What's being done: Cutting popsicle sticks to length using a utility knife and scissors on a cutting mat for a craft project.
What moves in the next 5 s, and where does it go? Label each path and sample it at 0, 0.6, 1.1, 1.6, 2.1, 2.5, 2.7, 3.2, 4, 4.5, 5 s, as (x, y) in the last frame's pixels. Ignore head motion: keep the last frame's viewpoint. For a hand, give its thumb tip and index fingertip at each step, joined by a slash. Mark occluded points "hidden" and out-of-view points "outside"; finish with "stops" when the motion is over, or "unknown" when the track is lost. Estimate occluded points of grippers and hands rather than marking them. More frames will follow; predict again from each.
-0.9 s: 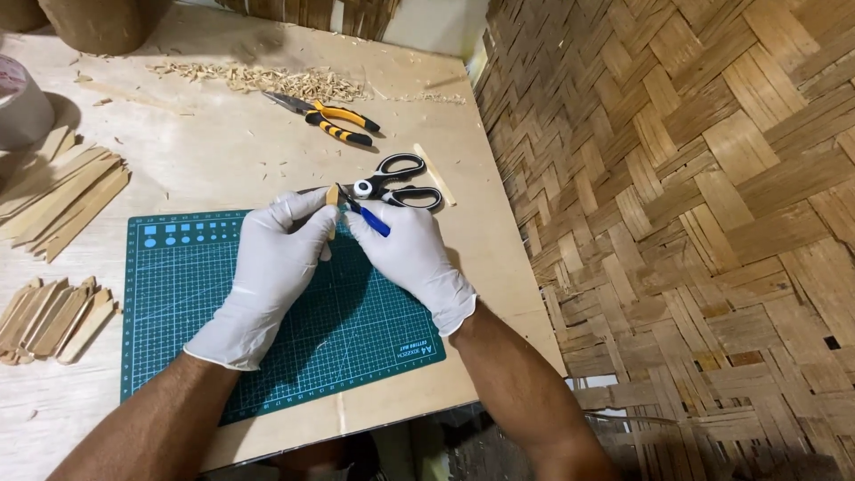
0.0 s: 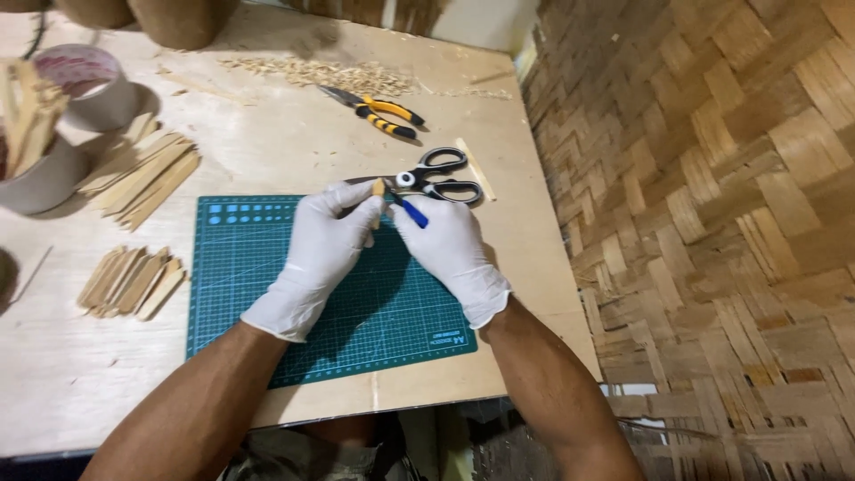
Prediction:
blue-handled cutting nippers: (409, 208) (410, 209) (413, 205) (411, 204) (407, 203) (408, 202) (410, 200) (431, 187) (437, 181) stops
short pointed popsicle stick: (378, 192) (383, 195) (384, 192) (381, 193) (379, 191) (370, 180) (371, 180) (371, 180) (181, 267) hidden hidden
left hand: (383, 202)/(379, 179) (390, 206)/(386, 184) (396, 204)/(385, 191) (392, 200)/(383, 195) (391, 200)/(380, 195) (378, 189)/(374, 189) (378, 191)/(375, 188) (376, 190)/(371, 185) (168, 267)/(172, 259) (177, 290)/(82, 274) (169, 288)/(121, 285)
right hand: (389, 204)/(396, 208) (388, 210)/(408, 221) (396, 211)/(406, 207) (396, 210)/(410, 215) (393, 202)/(405, 211) (394, 200)/(400, 201) (397, 198)/(403, 191) (412, 180)/(422, 179) (422, 174)/(431, 178) stops

